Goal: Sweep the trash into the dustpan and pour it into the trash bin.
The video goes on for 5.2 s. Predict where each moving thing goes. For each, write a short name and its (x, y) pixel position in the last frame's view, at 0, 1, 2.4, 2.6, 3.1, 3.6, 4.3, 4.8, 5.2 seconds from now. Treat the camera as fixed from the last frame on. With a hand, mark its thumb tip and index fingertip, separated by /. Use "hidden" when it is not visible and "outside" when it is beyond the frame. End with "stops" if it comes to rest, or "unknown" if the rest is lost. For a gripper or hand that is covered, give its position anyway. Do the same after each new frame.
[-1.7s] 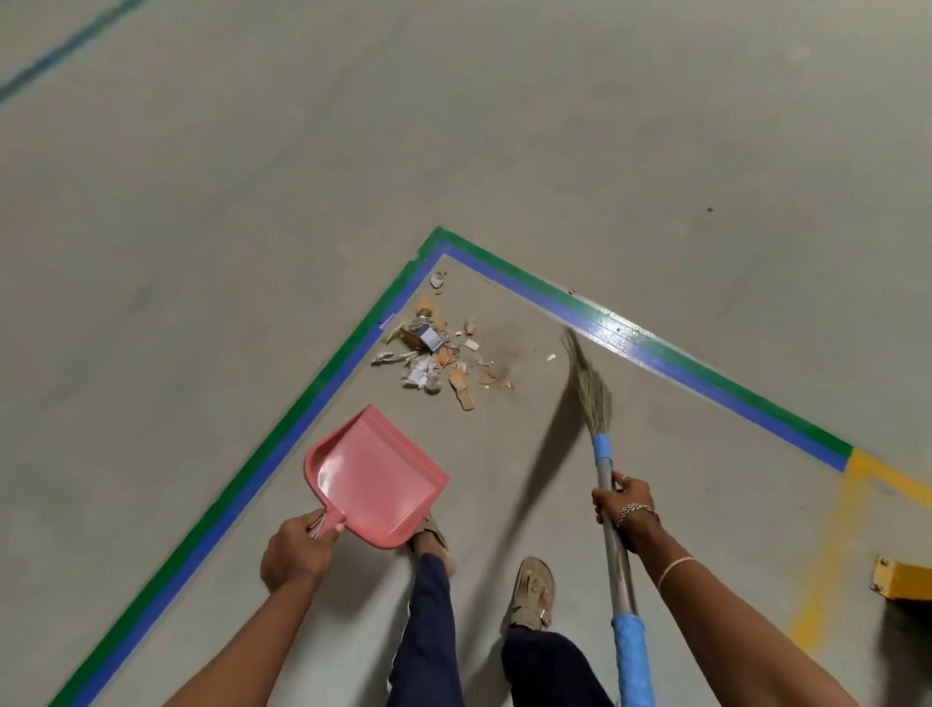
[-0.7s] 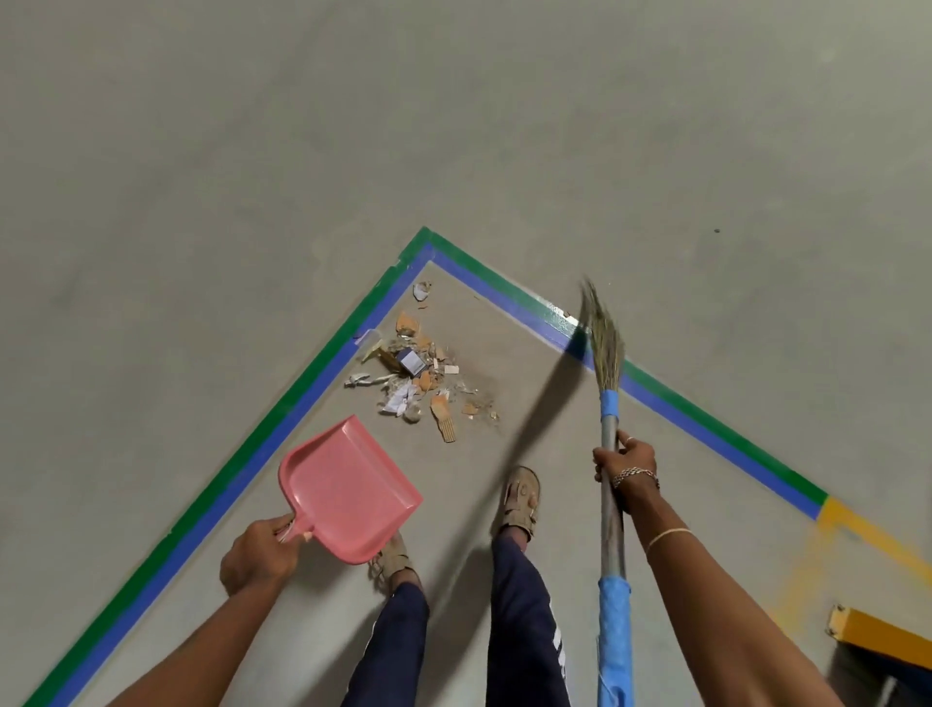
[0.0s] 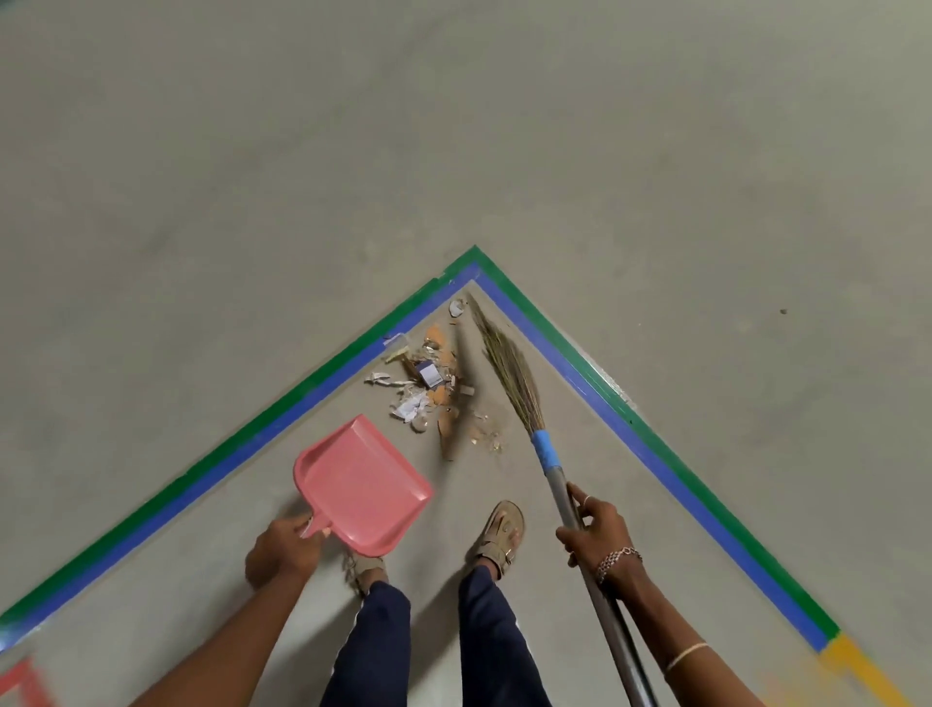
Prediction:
pink plastic dustpan: (363, 487) (334, 524) (247, 514) (244, 513) (239, 518) (235, 501) (324, 450) (358, 419) (363, 416)
grass broom with blue and metal handle: (548, 458) (528, 454) (359, 553) (344, 535) (408, 548) (427, 489) (499, 424) (518, 401) (477, 439)
pile of paper and cardboard trash: (427, 383) (427, 383) (427, 383) (406, 379) (403, 377) (403, 377) (403, 377) (403, 377) (374, 408)
left hand: (327, 529)/(312, 529) (300, 573)/(290, 584) (204, 549)/(197, 547) (202, 546)/(195, 544) (201, 544)/(189, 555) (199, 529)/(192, 530) (302, 473)/(289, 473) (334, 442)/(326, 438) (344, 433)/(334, 428)
right hand: (559, 539)/(568, 517) (546, 511)/(548, 474) (348, 597)/(354, 584) (330, 582)/(337, 565) (395, 595)/(401, 595) (432, 529)/(443, 538) (503, 451)/(514, 442) (528, 429)/(532, 416) (509, 468)/(503, 446)

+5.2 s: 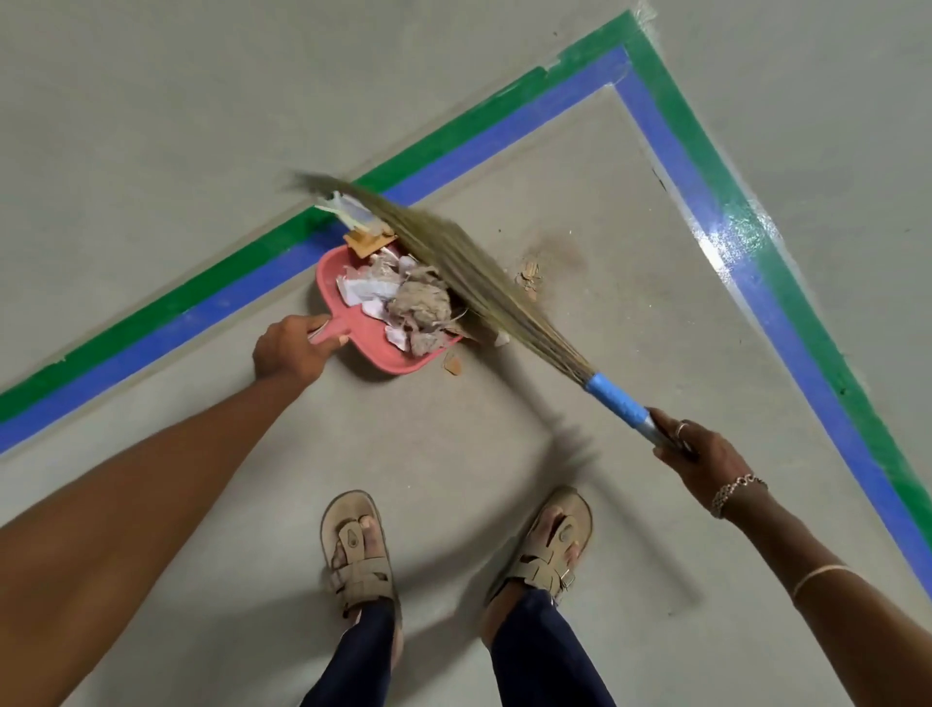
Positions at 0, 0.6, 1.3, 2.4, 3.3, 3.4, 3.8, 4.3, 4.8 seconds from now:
pink plastic dustpan: (387, 309) (387, 304) (394, 325) (364, 353) (329, 389) (325, 392) (329, 396) (242, 405) outside
grass broom with blue and metal handle: (597, 388) (668, 391) (587, 457) (577, 479) (603, 483) (591, 481) (537, 528) (573, 576) outside
pile of paper and cardboard trash: (408, 296) (410, 296) (410, 317) (388, 340) (359, 371) (355, 373) (315, 406) (257, 397) outside
left hand: (348, 335)/(329, 323) (342, 335)/(324, 320) (334, 347)/(326, 325) (309, 383)/(297, 362) (274, 435)/(261, 416) (269, 439)/(258, 421) (279, 443)/(263, 424) (199, 494)/(188, 468) outside
right hand: (660, 454)/(653, 411) (719, 488)/(722, 444) (621, 550)/(623, 502) (611, 575)/(612, 530) (639, 591)/(643, 533) (633, 581)/(635, 525) (612, 613)/(588, 550) outside/(649, 626) outside

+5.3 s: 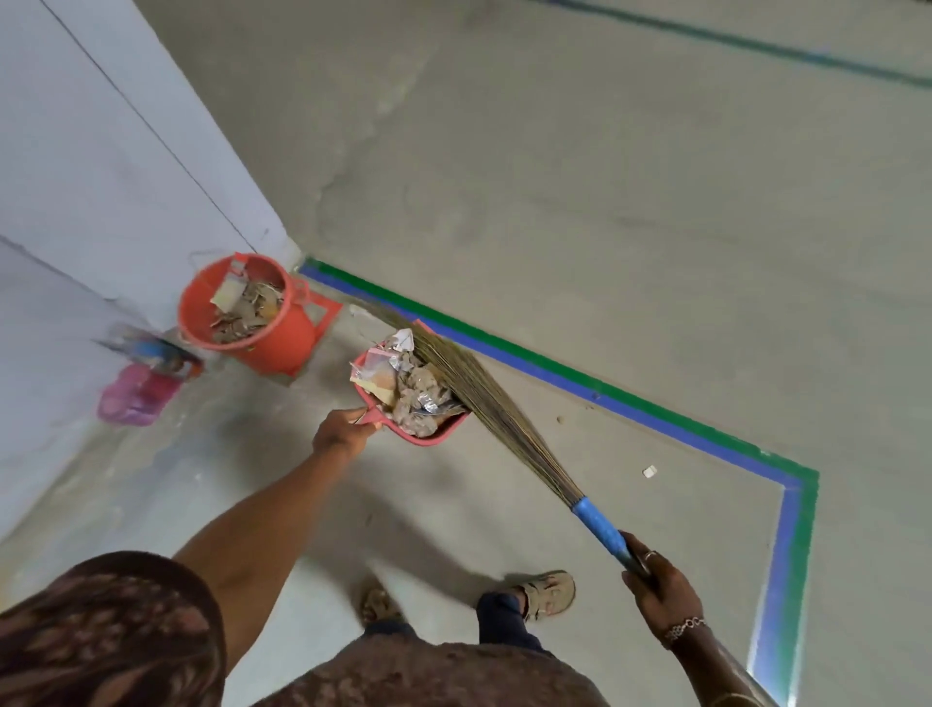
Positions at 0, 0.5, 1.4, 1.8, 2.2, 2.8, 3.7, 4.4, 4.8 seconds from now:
pink plastic dustpan: (412, 389) (266, 394) (116, 279) (127, 264) (133, 268) (111, 264) (86, 255) (165, 236) (281, 278)
grass broom with blue and metal handle: (580, 506) (423, 478) (274, 299) (245, 286) (234, 286) (215, 290) (209, 308) (283, 334) (359, 427)
pile of paper and cardboard trash: (408, 386) (305, 384) (169, 307) (193, 294) (218, 299) (241, 298) stops
left hand: (384, 426)/(371, 416) (241, 436)/(238, 435) (94, 310)/(91, 318) (92, 283)/(86, 290) (100, 281)/(96, 285) (100, 264)/(84, 267) (70, 254)/(62, 255) (127, 256)/(130, 248) (236, 287)/(242, 275)
right hand: (627, 580)/(623, 535) (460, 549)/(465, 503) (312, 330)/(309, 305) (267, 315)/(276, 294) (244, 316)/(258, 297) (224, 319)/(239, 310) (219, 334)/(232, 315) (258, 388)/(285, 373) (325, 468)/(342, 469)

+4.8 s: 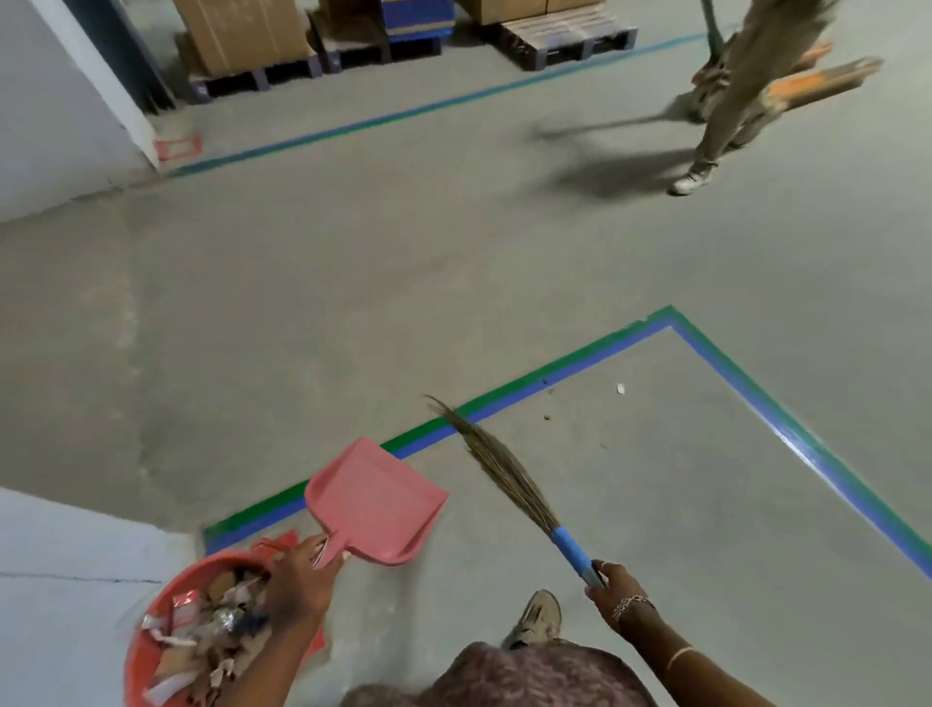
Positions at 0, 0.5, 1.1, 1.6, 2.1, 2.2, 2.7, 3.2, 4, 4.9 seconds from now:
pink plastic dustpan: (374, 503) (480, 427) (517, 363) (516, 366) (530, 366) (530, 365) (578, 378) (611, 391) (642, 430) (646, 414)
grass broom with blue and metal handle: (559, 535) (630, 490) (595, 395) (609, 415) (610, 413) (602, 419) (681, 444) (714, 489) (772, 495) (762, 423)
left hand: (346, 557)/(332, 543) (454, 466)/(441, 459) (489, 380)/(482, 374) (489, 377)/(484, 370) (509, 378)/(501, 371) (511, 378)/(501, 371) (560, 391)/(548, 383) (594, 406)/(579, 397) (626, 453)/(611, 444) (641, 431)/(629, 429)
right hand: (588, 590)/(589, 579) (643, 535)/(643, 528) (595, 411)/(600, 414) (598, 421)/(603, 427) (612, 433)/(617, 439) (606, 436)/(610, 443) (684, 463)/(685, 470) (731, 514)/(731, 517) (800, 537)/(792, 521) (792, 452)/(788, 440)

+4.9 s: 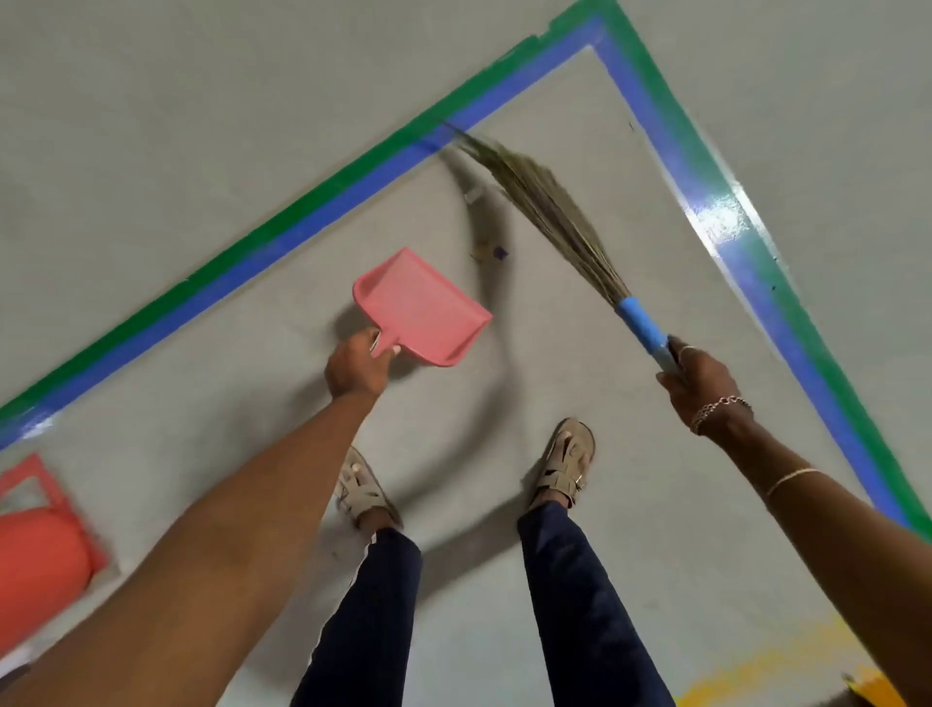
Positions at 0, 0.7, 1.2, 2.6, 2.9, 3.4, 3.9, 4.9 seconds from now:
pink plastic dustpan: (419, 308) (440, 289) (429, 297) (412, 316) (410, 320) (350, 344) (90, 450) outside
grass broom with blue and metal handle: (633, 313) (593, 310) (596, 378) (601, 402) (581, 442) (580, 484) (507, 523) outside
left hand: (397, 350)/(382, 343) (406, 328)/(396, 312) (400, 328)/(393, 319) (379, 349)/(370, 332) (376, 364)/(364, 347) (309, 415)/(298, 394) (89, 570)/(65, 549) outside
right hand: (662, 380)/(669, 347) (635, 353)/(626, 319) (644, 427)/(633, 389) (653, 459)/(638, 414) (643, 490)/(617, 449) (653, 558)/(622, 495) (628, 599)/(573, 532) outside

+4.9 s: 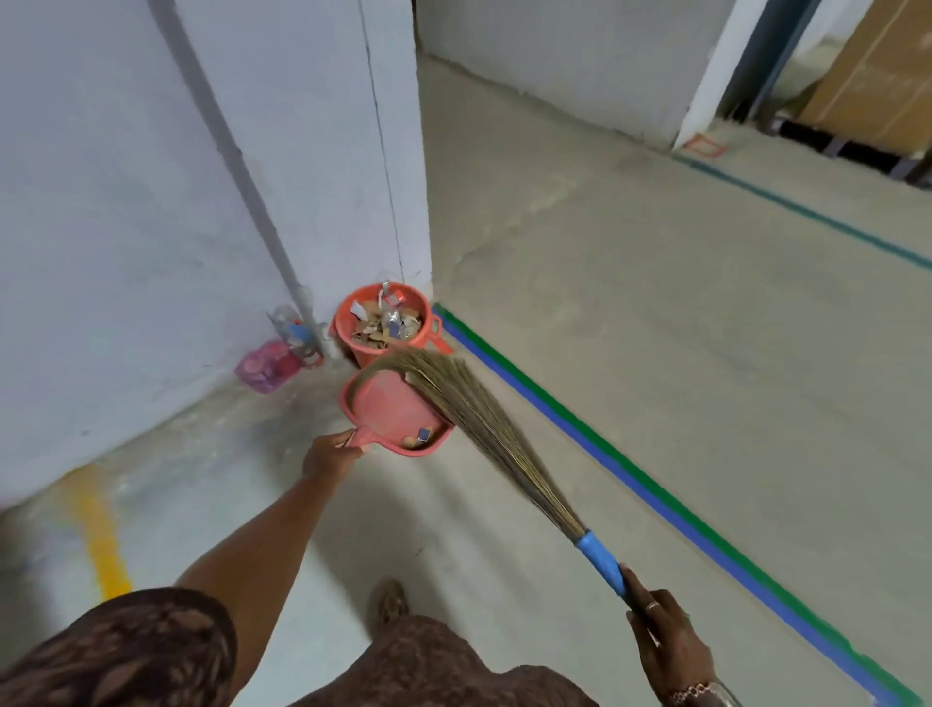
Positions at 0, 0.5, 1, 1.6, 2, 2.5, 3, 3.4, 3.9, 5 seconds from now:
pink plastic dustpan: (398, 410) (300, 356) (315, 288) (332, 257) (328, 259) (331, 257) (331, 251) (324, 248) (324, 236) (347, 237)
grass broom with blue and metal handle: (587, 541) (463, 444) (448, 366) (440, 320) (413, 310) (388, 317) (391, 312) (406, 308) (409, 312) (422, 293)
left hand: (367, 452)/(366, 444) (276, 393)/(270, 387) (291, 319)/(284, 317) (311, 265)/(303, 271) (316, 259)/(307, 257) (326, 253)/(318, 251) (326, 247)/(317, 243) (314, 244)/(304, 241) (311, 240)/(304, 240) (323, 234)/(317, 243)
right hand: (631, 635)/(623, 572) (501, 511)/(489, 455) (475, 417)/(469, 377) (460, 352)/(463, 337) (418, 337)/(427, 320) (395, 338)/(402, 325) (399, 335)/(404, 322) (411, 332)/(419, 323) (411, 338)/(420, 331) (426, 322)/(437, 307)

